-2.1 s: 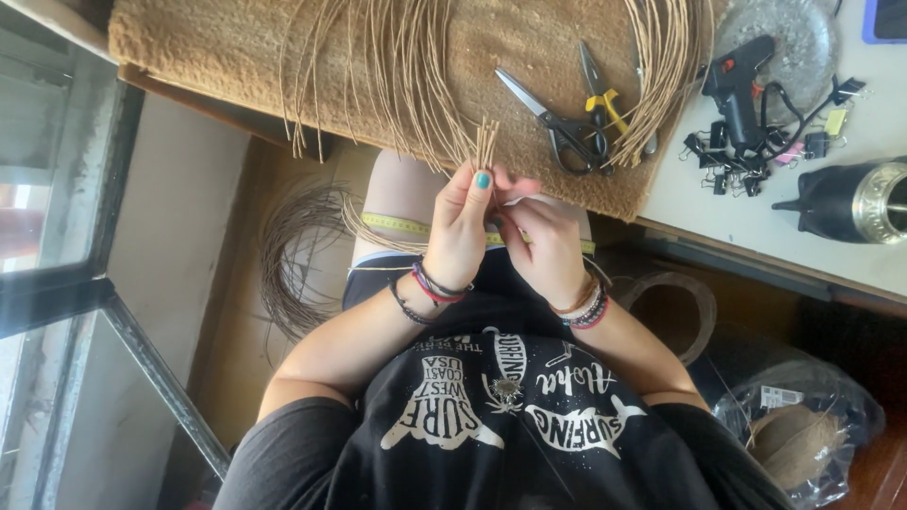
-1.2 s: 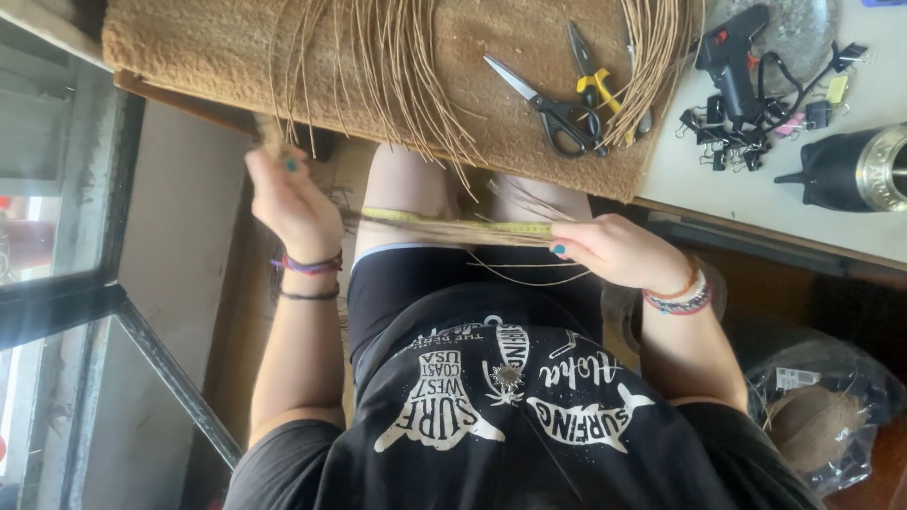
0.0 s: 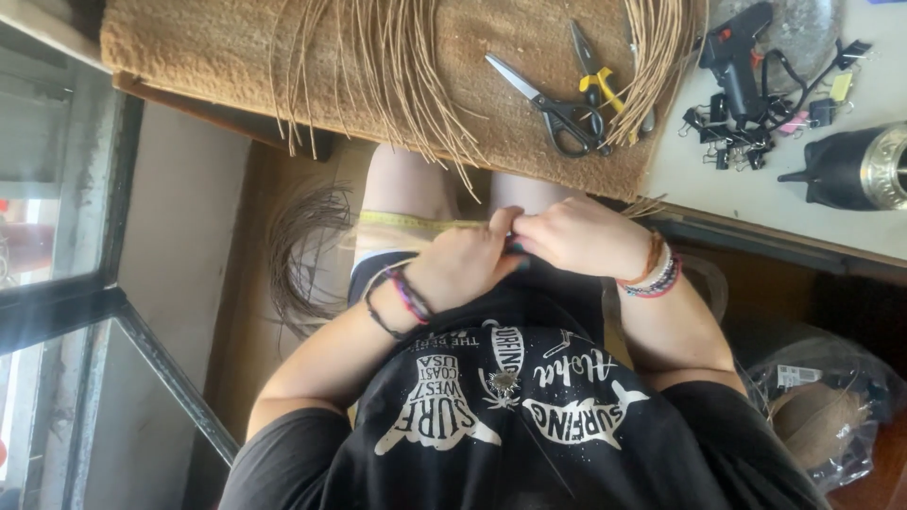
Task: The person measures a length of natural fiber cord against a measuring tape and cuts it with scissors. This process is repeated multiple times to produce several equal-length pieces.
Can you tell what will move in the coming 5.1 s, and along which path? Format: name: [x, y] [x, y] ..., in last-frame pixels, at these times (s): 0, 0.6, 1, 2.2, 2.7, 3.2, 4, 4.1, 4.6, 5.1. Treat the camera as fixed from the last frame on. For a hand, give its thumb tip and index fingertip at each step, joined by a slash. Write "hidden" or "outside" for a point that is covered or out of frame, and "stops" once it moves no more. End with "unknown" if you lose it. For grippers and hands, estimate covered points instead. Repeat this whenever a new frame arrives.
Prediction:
bundle of tan fiber cords: [453, 238] [450, 241] [449, 225] [458, 206] [479, 215] [467, 217] [499, 224] [514, 170] [474, 0] outside
black-handled scissors: [546, 106] [546, 106] [544, 117] [522, 200] [529, 207] [547, 114] [541, 99] stops
left hand: [512, 263]/[512, 216] [511, 270]/[511, 217] [473, 220]/[473, 214] [466, 210]/[474, 209] [478, 224]/[481, 251] [467, 224]/[470, 250] [488, 238]/[499, 228] [438, 219]/[448, 208] [425, 92]/[445, 108] outside
right hand: [523, 237]/[504, 224] [525, 232]/[513, 228] [563, 152]/[566, 115] [508, 242]/[509, 218] [520, 250]/[522, 242] [567, 144]/[574, 128] [533, 217]/[527, 208] [598, 170]/[597, 168] [651, 146]/[635, 153] [601, 121]/[636, 103]

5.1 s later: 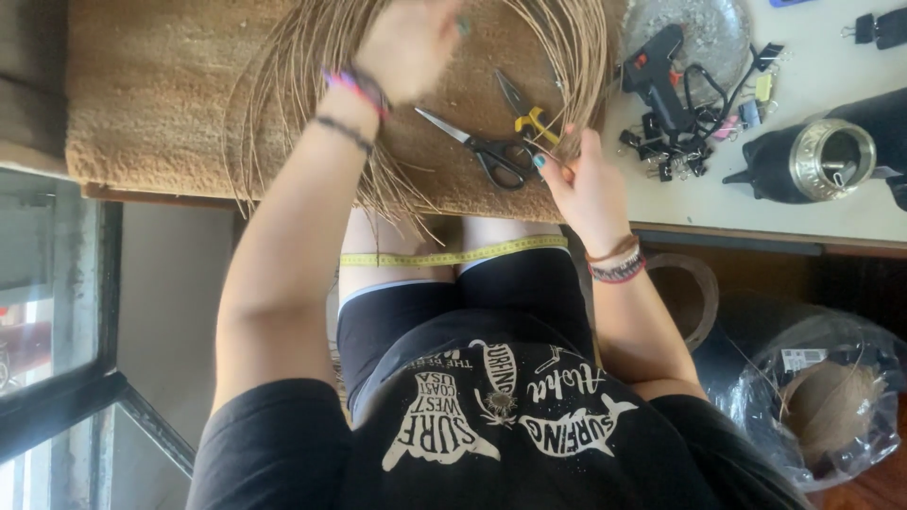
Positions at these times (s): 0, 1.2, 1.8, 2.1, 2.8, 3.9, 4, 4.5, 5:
yellow measuring tape: [456, 258] [425, 332] [427, 364] [427, 355] [399, 321] [363, 301] [364, 297] [426, 317] [380, 302]
single tan fiber cord: hidden hidden [464, 304] [442, 338] [389, 305] [366, 293] [369, 293] [426, 306] [286, 321]
left hand: [456, 27]/[457, 31] [403, 349]/[396, 340] [378, 379]/[374, 375] [380, 371]/[376, 359] [413, 328]/[407, 320] [279, 270]/[269, 274] [274, 290]/[245, 271] [392, 309]/[391, 311] [314, 322]/[308, 315]
right hand: [540, 158]/[572, 135] [467, 285]/[463, 276] [483, 306]/[481, 304] [476, 302]/[471, 296] [425, 330]/[430, 326] [469, 303]/[459, 308] [459, 305]/[450, 310] [466, 309]/[458, 314] [488, 310]/[479, 314]

